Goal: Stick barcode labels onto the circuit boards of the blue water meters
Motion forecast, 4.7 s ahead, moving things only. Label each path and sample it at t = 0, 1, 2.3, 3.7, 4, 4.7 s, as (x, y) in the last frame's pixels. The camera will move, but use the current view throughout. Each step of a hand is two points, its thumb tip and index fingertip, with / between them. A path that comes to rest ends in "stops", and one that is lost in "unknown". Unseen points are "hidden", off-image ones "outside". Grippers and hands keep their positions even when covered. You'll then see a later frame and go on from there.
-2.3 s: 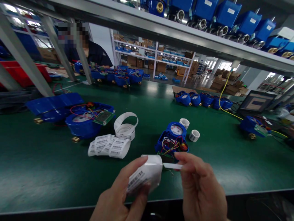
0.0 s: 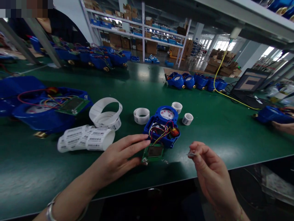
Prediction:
green circuit board: (153, 152) (163, 118) (176, 120) (163, 105) (162, 105) (159, 105)
single barcode label: (191, 155) (189, 130) (184, 136) (166, 153) (159, 146) (160, 142)
left hand: (139, 155)/(149, 144) (155, 118)/(150, 127) (170, 114)/(165, 114) (159, 106)/(154, 109) unknown
right hand: (194, 156)/(194, 157) (188, 129)/(190, 131) (192, 132)/(186, 132) (178, 159)/(181, 157) (167, 152)/(170, 151) (166, 149)/(172, 152)

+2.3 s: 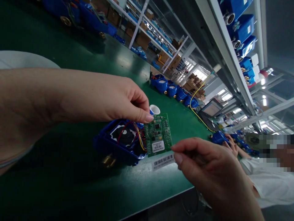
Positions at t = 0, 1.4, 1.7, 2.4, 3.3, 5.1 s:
blue water meter: (123, 140) (123, 140) (123, 140) (123, 140) (123, 140) (198, 146)
green circuit board: (158, 134) (149, 110) (147, 109) (142, 107) (142, 105) (202, 160)
single barcode label: (164, 161) (127, 189) (117, 171) (122, 163) (123, 158) hidden
left hand: (151, 123)/(144, 121) (142, 109)/(132, 110) unknown
right hand: (175, 158)/(168, 156) (144, 200)/(153, 204) (128, 182)/(136, 185) (128, 177)/(137, 184) (127, 164)/(148, 160) (203, 159)/(202, 150)

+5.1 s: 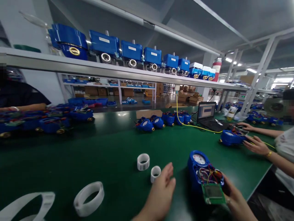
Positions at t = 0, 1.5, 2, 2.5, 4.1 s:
blue water meter: (204, 174) (199, 141) stops
green circuit board: (213, 193) (207, 146) stops
blue water meter: hidden (119, 177) outside outside outside
left hand: (173, 174)/(169, 162) (110, 181)/(111, 175) outside outside outside
right hand: (217, 188)/(213, 173) outside/(166, 185) outside outside/(140, 194) outside

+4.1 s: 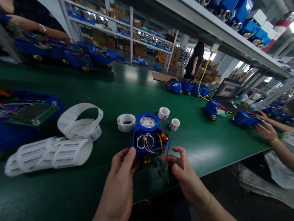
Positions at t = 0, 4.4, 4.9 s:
blue water meter: (148, 136) hidden (143, 141)
green circuit board: (163, 168) (162, 175) (158, 173)
right hand: (174, 169)/(175, 152) (176, 158)/(167, 156) (174, 147)/(164, 142)

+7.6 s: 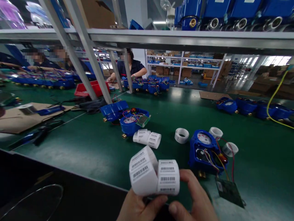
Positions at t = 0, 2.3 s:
large loose barcode label roll: (153, 174) (160, 180)

